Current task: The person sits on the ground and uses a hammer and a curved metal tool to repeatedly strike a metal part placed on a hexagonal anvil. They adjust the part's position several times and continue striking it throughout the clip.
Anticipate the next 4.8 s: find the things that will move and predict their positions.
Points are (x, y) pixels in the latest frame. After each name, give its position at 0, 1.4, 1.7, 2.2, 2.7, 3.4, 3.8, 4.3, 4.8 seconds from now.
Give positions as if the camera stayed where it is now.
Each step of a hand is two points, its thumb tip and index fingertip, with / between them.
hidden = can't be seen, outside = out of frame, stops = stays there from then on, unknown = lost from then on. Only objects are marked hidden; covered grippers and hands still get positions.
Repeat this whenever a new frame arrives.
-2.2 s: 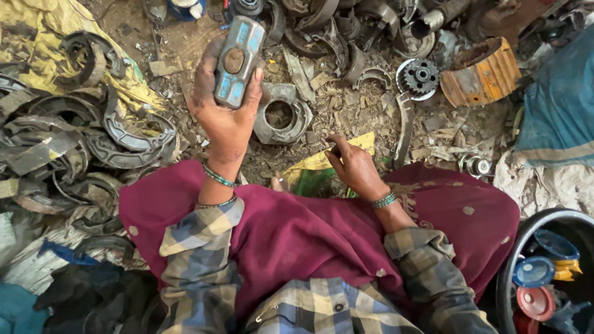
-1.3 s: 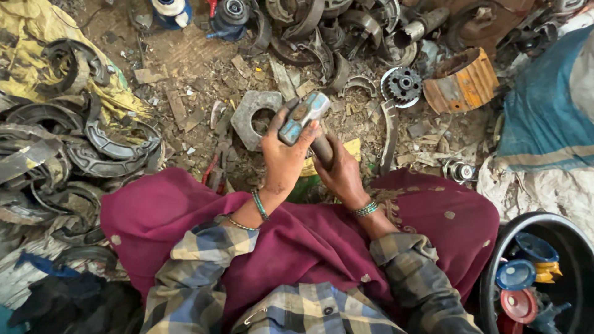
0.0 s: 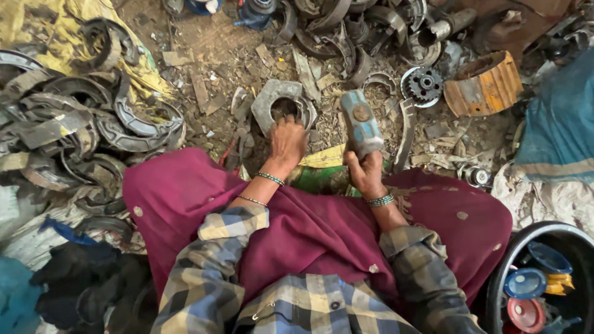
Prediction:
wooden-handled hammer with blue steel head: (362, 125) (330, 116) (427, 108) (379, 98) (329, 113) (342, 110) (493, 128) (356, 110) (375, 110)
left hand: (302, 135)/(298, 130) (304, 136)/(299, 131) (312, 134)/(301, 130) (311, 133)/(303, 124) (304, 121)/(303, 121) (302, 123)/(302, 118) (314, 130)/(303, 120) (299, 125)/(301, 120) (298, 126)/(301, 125)
right hand: (347, 150)/(347, 145) (332, 132)/(338, 134) (398, 138)/(392, 124) (369, 124)/(364, 126) (329, 131)/(332, 131) (338, 127)/(340, 132) (434, 145)/(425, 114) (355, 125)/(348, 128) (348, 122)/(351, 118)

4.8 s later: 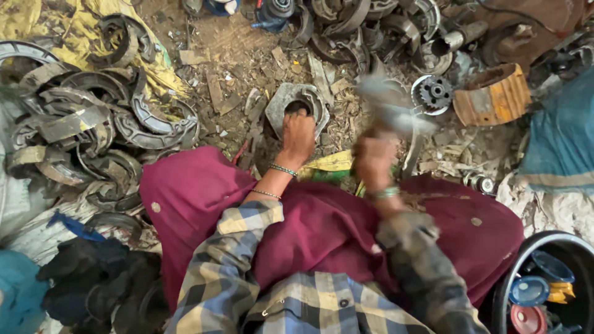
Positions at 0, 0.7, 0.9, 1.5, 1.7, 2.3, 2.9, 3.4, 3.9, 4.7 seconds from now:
wooden-handled hammer with blue steel head: (388, 116) (412, 114) (367, 111) (344, 123) (372, 110) (363, 114) (345, 122) (536, 147) (495, 99) (552, 130)
curved metal brake shoe: (316, 106) (315, 101) (315, 100) (313, 100) (310, 94) (306, 92) (307, 92) (310, 91) (311, 90) (314, 96)
left hand: (308, 130)/(310, 129) (308, 127)/(310, 125) (308, 125)/(310, 124) (310, 128)/(308, 123) (311, 122)/(309, 115) (313, 123)/(308, 115) (312, 123)/(308, 118) (313, 122)/(310, 116) (312, 119)/(311, 110) (305, 119)/(306, 121)
right hand: (360, 127)/(362, 124) (381, 128)/(375, 119) (365, 126)/(355, 145) (345, 137)/(347, 133) (369, 128)/(364, 123) (356, 128)/(355, 143) (346, 134)/(348, 136) (468, 152)/(445, 122) (451, 132)/(440, 120) (505, 152)/(488, 110)

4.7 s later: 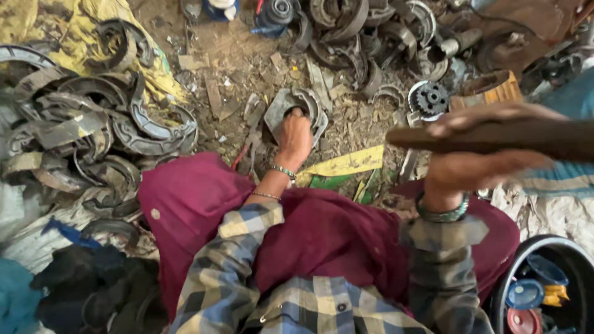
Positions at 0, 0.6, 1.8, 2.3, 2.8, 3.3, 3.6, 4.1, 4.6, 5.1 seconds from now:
wooden-handled hammer with blue steel head: (548, 139) (499, 101) (351, 117) (465, 126) (546, 121) (367, 112) (541, 115) (437, 83) (349, 120) (547, 131)
curved metal brake shoe: (312, 102) (312, 105) (314, 111) (314, 112) (315, 113) (316, 112) (317, 113) (318, 114) (319, 112) (316, 108)
right hand: (502, 160)/(484, 118) (446, 136)/(432, 117) (349, 136)/(354, 139) (405, 132)/(395, 118) (515, 122)/(519, 101) (365, 138)/(365, 143) (519, 123)/(497, 93) (415, 118)/(407, 122) (347, 133)/(352, 138) (497, 142)/(468, 104)

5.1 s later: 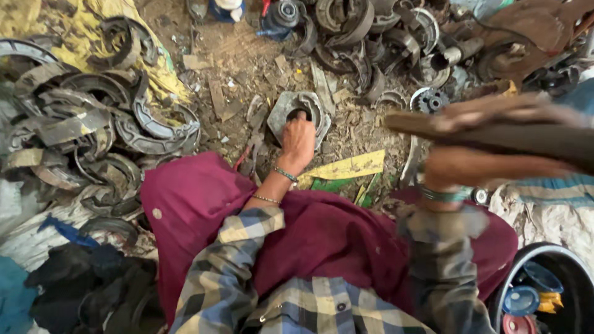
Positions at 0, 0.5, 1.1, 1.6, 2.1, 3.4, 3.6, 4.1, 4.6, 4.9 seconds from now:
wooden-handled hammer with blue steel head: (548, 142) (508, 104) (366, 122) (364, 128) (364, 130) (540, 147) (343, 137) (537, 139) (354, 131) (386, 129)
curved metal brake shoe: (317, 111) (315, 108) (312, 106) (312, 107) (313, 105) (310, 101) (306, 96) (311, 99) (308, 100) (306, 102)
right hand: (498, 151)/(470, 112) (468, 124)/(477, 119) (357, 134)/(362, 150) (351, 136)/(361, 147) (350, 139)/(356, 146) (452, 145)/(446, 123) (345, 150)/(354, 149) (440, 143)/(431, 121) (351, 141)/(349, 153) (378, 134)/(367, 146)

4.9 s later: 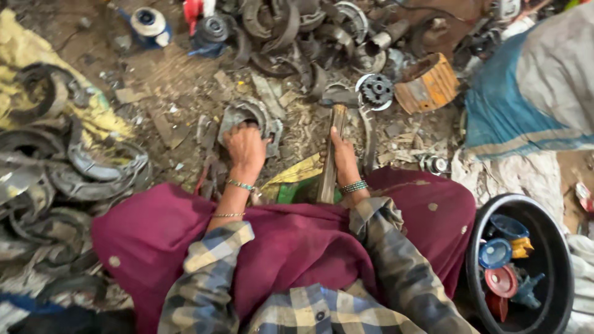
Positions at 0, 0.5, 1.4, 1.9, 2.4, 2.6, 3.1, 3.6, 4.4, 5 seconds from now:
wooden-handled hammer with blue steel head: (338, 121) (396, 85) (394, 90) (390, 86) stops
curved metal sickle blade: (369, 139) hidden hidden (372, 140) (402, 127) (372, 113) (297, 131) (311, 136) (297, 150) (293, 103)
curved metal brake shoe: (257, 110) (255, 109) (251, 101) (253, 106) (243, 104) (242, 110) (240, 101) (244, 100) (246, 100) (249, 104)
left hand: (271, 139)/(255, 133) (272, 141)/(254, 113) (264, 122)/(264, 96) (249, 110)/(246, 90) (251, 101)/(244, 95) (261, 110)/(241, 98) (247, 100)/(237, 91) (247, 109)/(230, 93) (247, 112)/(232, 92) (253, 116)/(242, 116)
right hand: (333, 126)/(327, 140) (380, 106)/(372, 98) (355, 121)/(374, 113) (366, 128)/(375, 131) (390, 121)/(398, 122) (362, 111)/(370, 105) (303, 124)/(305, 113) (322, 157)/(336, 150) (300, 151)/(298, 162) (299, 164)/(306, 150)

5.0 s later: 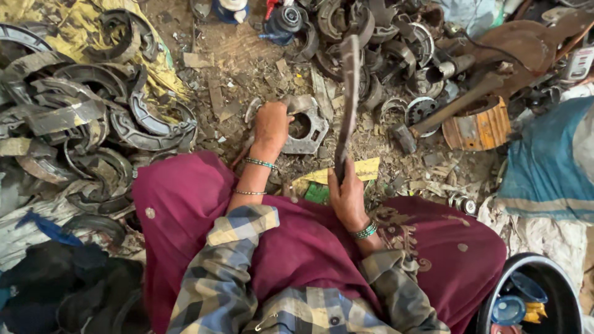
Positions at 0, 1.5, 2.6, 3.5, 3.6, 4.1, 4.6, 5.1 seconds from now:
curved metal sickle blade: (350, 111) (330, 109) (385, 93) (502, 75) (559, 124) (514, 80) (400, 75) (334, 103)
curved metal brake shoe: (294, 104) (305, 102) stops
left hand: (296, 116)/(285, 114) (301, 107)/(297, 109) (297, 105)/(297, 109) (295, 106)/(295, 110) (294, 106)/(294, 111) (296, 106)/(297, 111) (295, 104)/(296, 108) (298, 102)/(299, 106)
right hand: (330, 173)/(339, 160) (345, 145)/(353, 136) (354, 135)/(365, 128) (428, 120)/(437, 110) (469, 116)/(484, 104) (431, 118)/(439, 109) (372, 131)/(374, 130) (333, 145)/(342, 141)

